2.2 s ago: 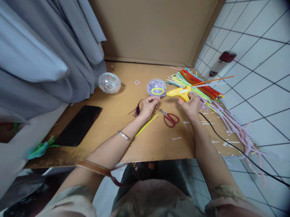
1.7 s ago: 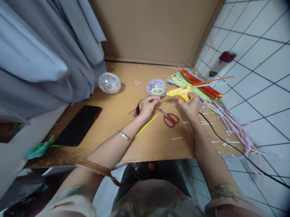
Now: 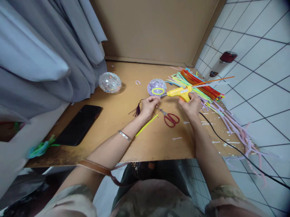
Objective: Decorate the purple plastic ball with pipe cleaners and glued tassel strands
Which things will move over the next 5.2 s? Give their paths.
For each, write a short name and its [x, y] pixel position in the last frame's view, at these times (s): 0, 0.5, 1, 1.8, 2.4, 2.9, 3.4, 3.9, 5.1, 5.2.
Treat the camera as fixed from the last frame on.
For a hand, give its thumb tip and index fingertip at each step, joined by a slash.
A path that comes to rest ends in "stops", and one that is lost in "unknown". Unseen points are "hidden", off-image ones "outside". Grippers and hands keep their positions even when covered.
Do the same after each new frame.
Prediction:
yellow hot glue gun: [180, 92] [180, 92] [181, 95] [177, 101] [183, 103] stops
left hand: [160, 100]/[159, 101] [160, 99]/[159, 100] [156, 97]/[157, 98] [151, 96]/[151, 97] [152, 96]/[152, 96] [153, 96]/[153, 96] [153, 96]/[153, 97] [152, 95]/[154, 96] [150, 98]/[151, 94] [150, 98]/[150, 93]
right hand: [179, 99]/[183, 99] [179, 99]/[183, 100] [179, 101]/[183, 102] [175, 100]/[178, 98] [159, 91]/[156, 78] [155, 91]/[156, 79] [154, 91]/[154, 79] [151, 92]/[154, 79] stops

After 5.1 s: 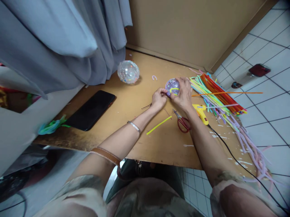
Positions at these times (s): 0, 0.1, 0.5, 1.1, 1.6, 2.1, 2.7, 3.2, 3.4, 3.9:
left hand: [165, 97]/[167, 93] [165, 97]/[167, 92] [167, 97]/[167, 93] [166, 97]/[168, 93] [165, 98]/[170, 98] [166, 100]/[171, 100] [167, 99]/[170, 102] unknown
right hand: [169, 92]/[173, 79] [169, 92]/[174, 79] [168, 91]/[174, 79] [176, 84]/[177, 79] [187, 85]/[186, 81] [203, 104]/[204, 98] [186, 106]/[182, 107] [177, 110]/[174, 111] [176, 112]/[174, 113] [188, 104]/[186, 106]

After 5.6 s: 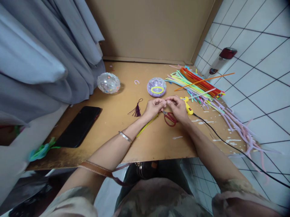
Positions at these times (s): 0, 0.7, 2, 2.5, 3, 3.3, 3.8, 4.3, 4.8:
yellow hot glue gun: [186, 102] [186, 102] [186, 102] [186, 102] [186, 102] [186, 102] [186, 102] [186, 102] [179, 100]
right hand: [167, 101]/[165, 101] [167, 100]/[168, 102] [166, 99]/[168, 102] [167, 100]/[168, 101] [166, 99]/[168, 101] [167, 99]/[169, 102] [169, 97]/[170, 101] [182, 94]/[181, 98] [179, 104]/[186, 103]

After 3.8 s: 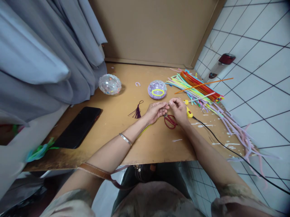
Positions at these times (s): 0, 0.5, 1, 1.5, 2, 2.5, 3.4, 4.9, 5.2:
yellow hot glue gun: [187, 105] [187, 105] [179, 103] [186, 94] [183, 95] stops
left hand: [169, 102]/[167, 105] [168, 102]/[163, 105] [167, 102]/[162, 104] [165, 102]/[162, 104] stops
right hand: [169, 100]/[170, 104] [182, 97]/[181, 101] [179, 107]/[185, 106] [178, 101]/[184, 99] [179, 103]/[183, 102] [178, 103]/[182, 102] [179, 104]/[183, 103] [178, 102]/[180, 100] [180, 101]/[184, 102]

